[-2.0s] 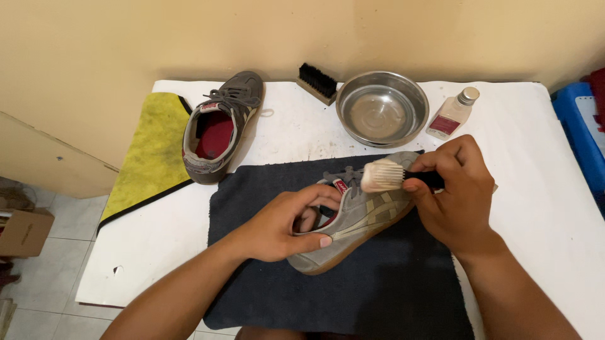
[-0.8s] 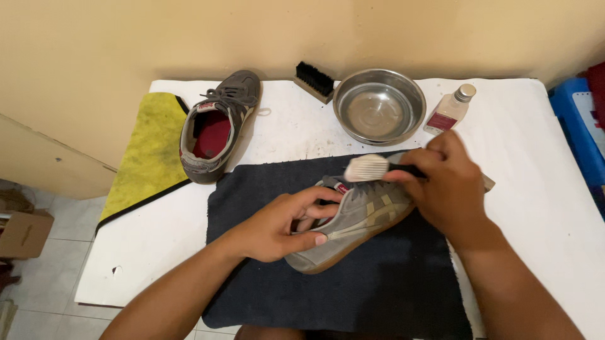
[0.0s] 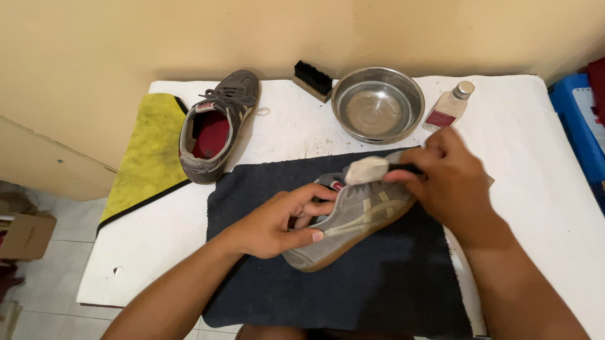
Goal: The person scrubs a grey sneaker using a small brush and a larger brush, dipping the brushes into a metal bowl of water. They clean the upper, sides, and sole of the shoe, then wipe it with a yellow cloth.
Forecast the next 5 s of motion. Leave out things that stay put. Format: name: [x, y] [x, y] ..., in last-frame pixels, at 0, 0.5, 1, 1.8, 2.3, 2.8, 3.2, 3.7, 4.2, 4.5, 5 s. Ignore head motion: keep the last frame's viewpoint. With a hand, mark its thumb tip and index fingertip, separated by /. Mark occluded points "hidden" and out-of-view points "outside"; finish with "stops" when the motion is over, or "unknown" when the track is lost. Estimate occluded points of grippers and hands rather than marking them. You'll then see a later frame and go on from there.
grey sneaker with cream stripes: [353, 213] [345, 219] [352, 214] [273, 125] [287, 148] [297, 148] [297, 152] [295, 149] [295, 152] [294, 151] [303, 151]
small white brush with black handle: [386, 169] [383, 188] [403, 167] [485, 136] [463, 140] [446, 144] [383, 168] [379, 183] [378, 178] [389, 167] [384, 169]
left hand: [321, 233]/[338, 202] [324, 238]/[338, 205] [327, 242]/[340, 213] [280, 190]/[262, 191] [308, 198]/[301, 182] [320, 217]/[318, 191] [308, 219]/[311, 197] [308, 205]/[308, 180] [298, 182]/[309, 163] [294, 184]/[299, 165] [311, 191]/[312, 182]
right hand: [390, 174]/[407, 161] [360, 221]/[394, 177] [392, 165]/[409, 168] [479, 139]/[447, 150] [458, 143]/[427, 152] [437, 148]/[412, 156] [372, 175]/[380, 171] [404, 188]/[382, 177] [391, 196]/[374, 163] [397, 174]/[386, 178] [396, 166]/[378, 180]

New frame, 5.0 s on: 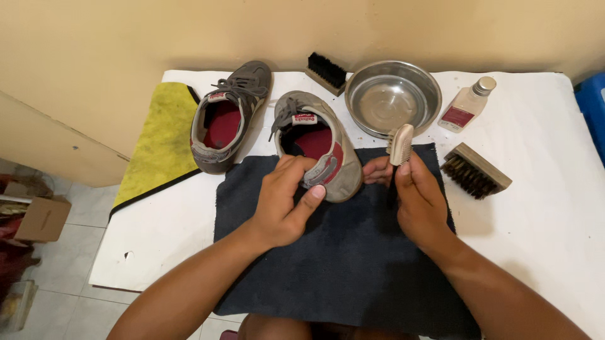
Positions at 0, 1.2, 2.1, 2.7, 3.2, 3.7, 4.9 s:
small white brush with black handle: [397, 165] [404, 161] [383, 177] [394, 171] [397, 159] [404, 185] [378, 201]
left hand: [322, 185]/[323, 176] [343, 203]/[325, 199] [335, 201]/[337, 168] [332, 200]/[338, 188] [326, 194]/[329, 190] [325, 192]/[331, 188] [332, 203]/[331, 193]
right hand: [410, 163]/[391, 176] [412, 160]/[392, 163] [390, 176]/[372, 181] [397, 183]/[386, 163] [402, 171]/[401, 155] [409, 182]/[410, 172] [392, 203]/[398, 196]

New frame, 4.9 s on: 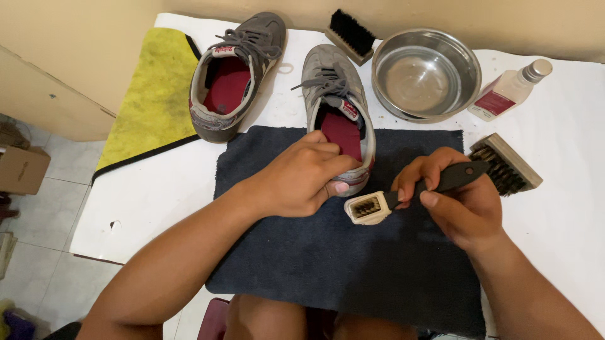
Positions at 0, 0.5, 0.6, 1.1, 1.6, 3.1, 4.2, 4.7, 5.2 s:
small white brush with black handle: [408, 193] [415, 194] [419, 193] [424, 193] [387, 200] [390, 196] [375, 205] [374, 201] [395, 190]
right hand: [425, 196]/[432, 189] [434, 202]/[445, 196] [438, 204]/[451, 196] [442, 202]/[456, 197] [381, 206]/[389, 196] [394, 199]/[403, 186] [372, 207]/[383, 199] [373, 203]/[382, 196] [397, 187]/[407, 180]

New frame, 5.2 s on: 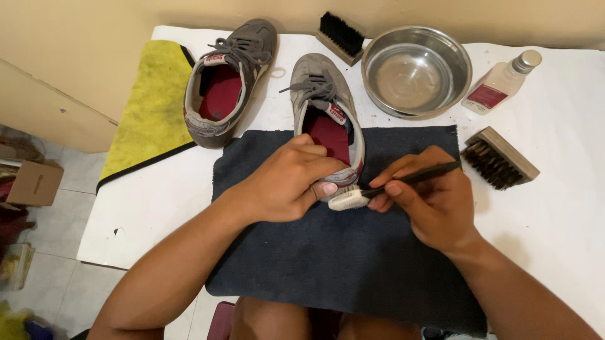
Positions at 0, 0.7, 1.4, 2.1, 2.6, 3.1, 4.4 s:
small white brush with black handle: [386, 188] [383, 190] [373, 197] [374, 197] [393, 192] [401, 192] [385, 198]
left hand: [339, 184]/[348, 173] [337, 181]/[349, 173] [342, 186]/[352, 176] [340, 184]/[352, 174] [338, 180]/[352, 169] [337, 183]/[332, 181] [337, 183]/[350, 172]
right hand: [387, 185]/[397, 177] [386, 189]/[395, 181] [370, 196]/[376, 194] [372, 196]/[381, 192] [397, 190]/[403, 182] [419, 190]/[423, 178] [387, 195]/[388, 189]

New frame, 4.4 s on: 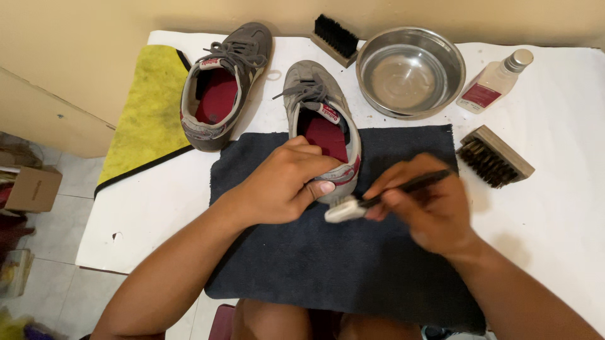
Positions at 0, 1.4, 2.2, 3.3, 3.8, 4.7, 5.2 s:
small white brush with black handle: [380, 198] [409, 191] hidden [363, 175] [389, 210] stops
wooden brush with brown bristles: [493, 157] [493, 157] [493, 157] [493, 157] [486, 149] [343, 240] [321, 262]
left hand: [334, 184]/[347, 172] [336, 185]/[346, 169] [342, 202]/[341, 166] [334, 207]/[341, 164] [326, 179]/[339, 162] [322, 172]/[338, 159] [326, 174]/[341, 164]
right hand: [384, 195]/[385, 189] [393, 155]/[394, 168] [356, 223]/[364, 218] [346, 238]/[358, 233] [473, 149]/[507, 150] [340, 269]/[343, 208] [316, 296]/[292, 286]

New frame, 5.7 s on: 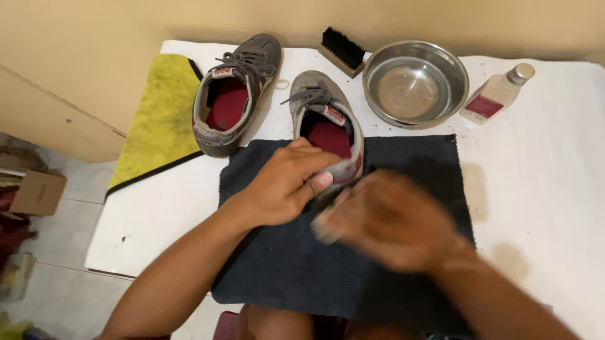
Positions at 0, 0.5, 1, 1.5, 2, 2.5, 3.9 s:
grey sneaker with cream stripes: [326, 130] [323, 131] [324, 132] [327, 133] [322, 133] [318, 130] [308, 136]
wooden brush with brown bristles: [336, 215] [443, 132] [421, 166] [393, 176] [446, 179] [454, 180] [454, 180]
wooden brush with black bristles: [341, 52] [341, 52] [341, 52] [341, 52] [341, 52] [341, 52] [405, 76]
left hand: [332, 177]/[342, 175] [326, 167]/[338, 170] [344, 210]/[343, 162] [344, 195]/[344, 170] [354, 207]/[342, 185] [360, 196]/[339, 190] [337, 134]/[317, 168]
right hand: [338, 232]/[329, 214] [425, 140]/[457, 112] [406, 169]/[404, 147] [373, 191]/[377, 165] [439, 161]/[445, 151] [386, 93]/[392, 79] [406, 93]/[408, 71]

